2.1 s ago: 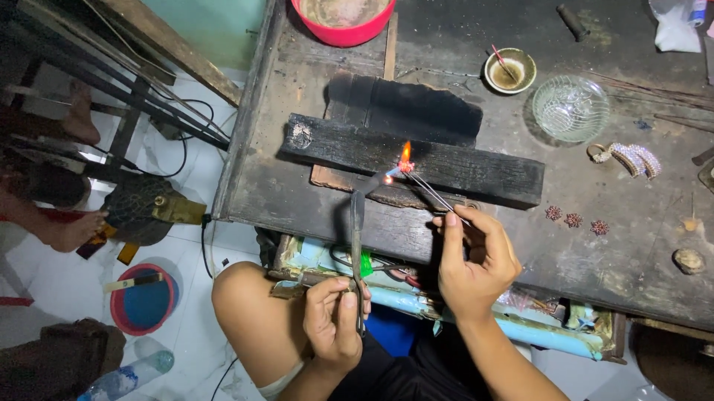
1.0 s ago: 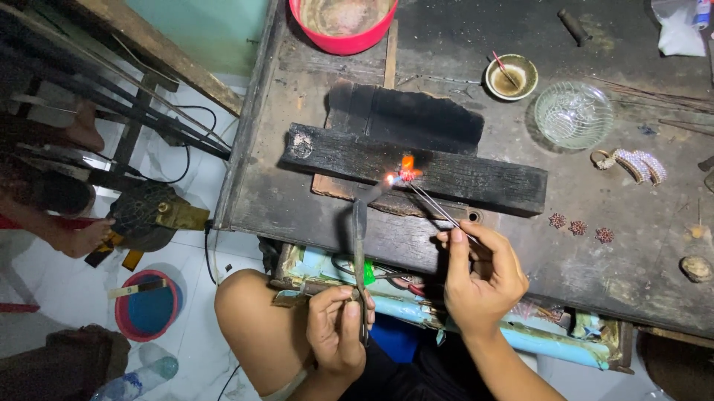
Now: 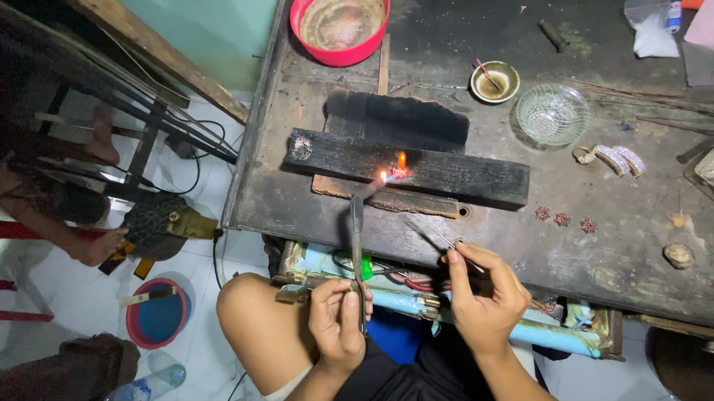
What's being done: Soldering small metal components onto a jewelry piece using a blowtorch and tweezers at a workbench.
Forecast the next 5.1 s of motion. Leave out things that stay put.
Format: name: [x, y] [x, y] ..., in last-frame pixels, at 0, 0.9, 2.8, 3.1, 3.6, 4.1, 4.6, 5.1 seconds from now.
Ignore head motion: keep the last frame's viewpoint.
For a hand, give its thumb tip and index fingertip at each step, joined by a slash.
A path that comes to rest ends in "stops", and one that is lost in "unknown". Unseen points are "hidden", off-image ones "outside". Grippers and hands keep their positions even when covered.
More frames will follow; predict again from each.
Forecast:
steel tweezers: [440, 239] [430, 251] [448, 274] [442, 262] [377, 232] [306, 216] [361, 157] [369, 159]
light blue workbench drawer: [444, 304] [444, 304] [444, 304] [443, 302] [446, 320] [441, 321] stops
left hand: [351, 296]/[349, 286] [339, 289]/[336, 280] [415, 259]/[444, 246] [422, 266]/[435, 246] [361, 243]/[385, 231] [293, 218]/[304, 211] [349, 157]/[351, 158] [365, 160]/[363, 159]
right hand: [456, 253]/[460, 250] [443, 269]/[448, 272] [532, 374]/[562, 398] [488, 363]/[497, 330] [489, 366]/[486, 352] unknown

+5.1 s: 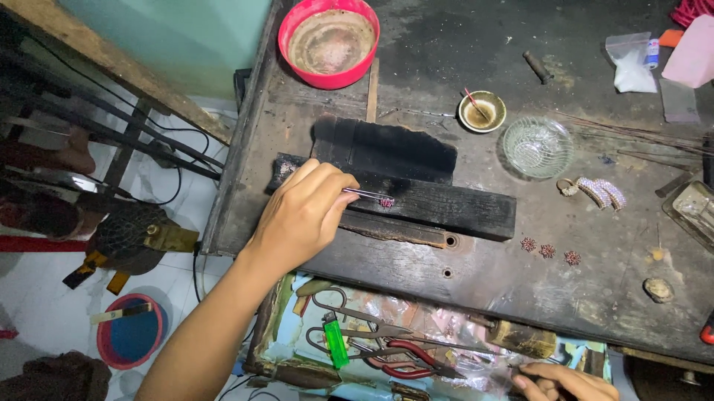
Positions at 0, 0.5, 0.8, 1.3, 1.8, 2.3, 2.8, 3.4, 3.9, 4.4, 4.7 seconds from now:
steel tweezers: [357, 192] [353, 191] [356, 187] [354, 190] [355, 191] [354, 191] [355, 191] [355, 190] [355, 191] [352, 187] [443, 281]
left hand: [353, 193]/[351, 192] [340, 187]/[344, 192] [339, 181]/[345, 186] [334, 186]/[344, 190] [336, 187]/[345, 190] [337, 187]/[345, 190] [334, 187]/[345, 192] [334, 187]/[344, 192] [336, 189]/[346, 191] [334, 188]/[341, 188] [435, 281]/[434, 271]

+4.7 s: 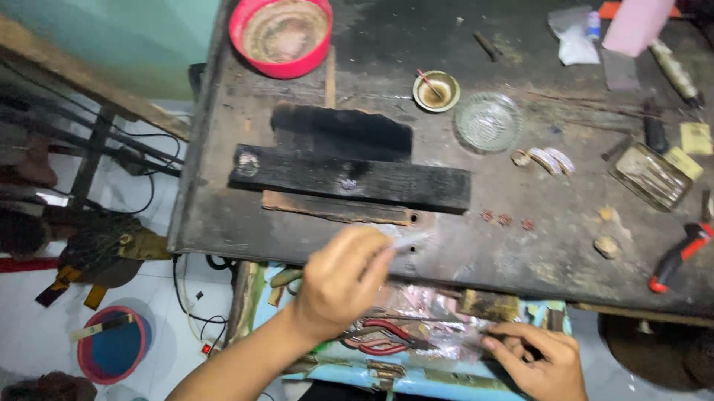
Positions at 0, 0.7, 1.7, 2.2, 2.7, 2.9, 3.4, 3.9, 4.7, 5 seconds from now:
steel tweezers: [396, 250] [402, 242] [422, 296] [412, 344] [401, 321] [398, 339] [331, 313] [399, 350] [261, 197] [213, 167]
left hand: [389, 250]/[388, 241] [402, 247]/[397, 242] [424, 305]/[396, 309] [416, 353]/[383, 357] [450, 336]/[393, 350] [424, 346]/[377, 360] [358, 327]/[345, 339] [399, 341]/[379, 370] [239, 215]/[267, 223] [203, 175]/[224, 170]
right hand: [487, 339]/[493, 331] [494, 347]/[497, 333] [486, 400]/outside unknown

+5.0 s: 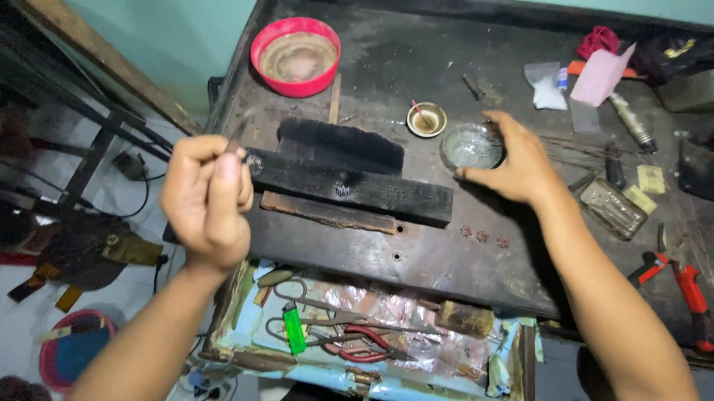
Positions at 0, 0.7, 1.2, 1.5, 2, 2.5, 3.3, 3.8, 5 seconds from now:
steel tweezers: [235, 150] [334, 156] [358, 250] [354, 260] [357, 258] [352, 256] stops
ribbed glass bowl: [472, 149] [427, 207] [399, 252] [396, 260] [397, 261] [394, 258] [389, 257] stops
left hand: [226, 156]/[243, 154] [308, 148]/[309, 149] [347, 245]/[350, 244] [346, 249]/[351, 252] [347, 251]/[350, 251] [346, 251]/[347, 251] stops
right hand: [465, 176]/[485, 115] [417, 253]/[438, 159] [394, 296]/[413, 208] [395, 306]/[413, 219] [389, 310]/[407, 219] [387, 305]/[405, 215] [383, 304]/[398, 215] stops

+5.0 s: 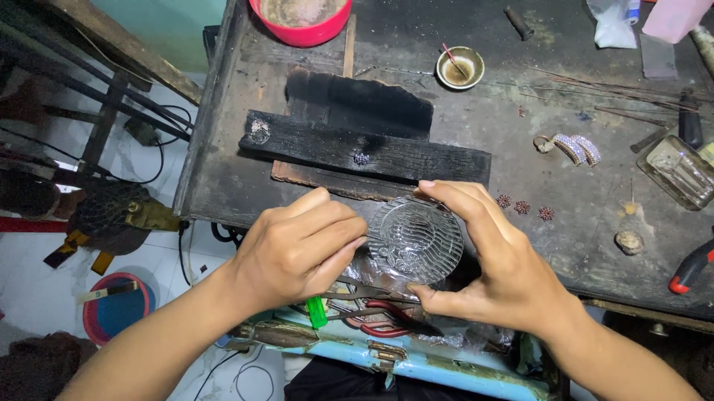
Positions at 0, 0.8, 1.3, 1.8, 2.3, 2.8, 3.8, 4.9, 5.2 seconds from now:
steel tweezers: [369, 238] [371, 236] [368, 221] [324, 146] [325, 159] [331, 163] stops
ribbed glass bowl: [414, 242] [416, 240] [425, 232] [534, 88] [496, 111] stops
left hand: [360, 234]/[361, 232] [361, 233]/[363, 232] [359, 220]/[359, 220] [298, 139]/[307, 146] [295, 148]/[307, 154] [301, 149]/[312, 152] [305, 152]/[317, 154] stops
right hand: [408, 290]/[427, 190] [408, 290]/[429, 191] [424, 281]/[440, 178] [510, 125]/[572, 41] [480, 144]/[524, 67] [312, 257]/[316, 199] [310, 272]/[321, 180] [310, 277]/[320, 180] [309, 278]/[320, 180]

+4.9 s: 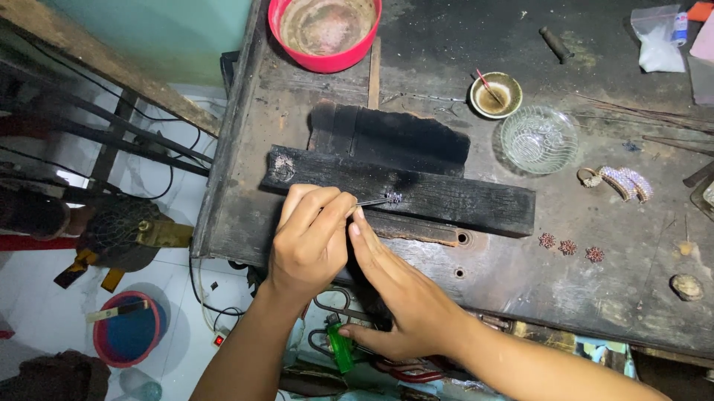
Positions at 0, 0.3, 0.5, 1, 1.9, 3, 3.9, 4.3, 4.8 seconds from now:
metal blowtorch: hidden hidden hidden hidden hidden hidden [95, 373] [331, 295] [456, 330]
steel tweezers: [366, 203] [366, 203] [366, 203] [367, 204] [376, 270] stops
green lighter: [340, 344] [340, 344] [340, 344] [340, 344] [340, 344] [340, 344] [340, 344] [340, 344] [340, 313]
light blue workbench drawer: [441, 351] [441, 351] [441, 351] [441, 351] [433, 352] [434, 337] [441, 343] stops
left hand: [338, 201]/[353, 203] [336, 201]/[353, 204] [336, 200]/[354, 204] [338, 201]/[353, 204] outside/[382, 369] [156, 176]/[145, 152] outside/[202, 392] [286, 327]/[322, 322] [346, 310]/[331, 323]
right hand: [343, 331]/[354, 227] [342, 332]/[354, 227] [342, 334]/[354, 227] [343, 333]/[354, 228] outside/[393, 381] [397, 390]/[423, 358] outside [353, 378]/[332, 348] outside/[462, 352]

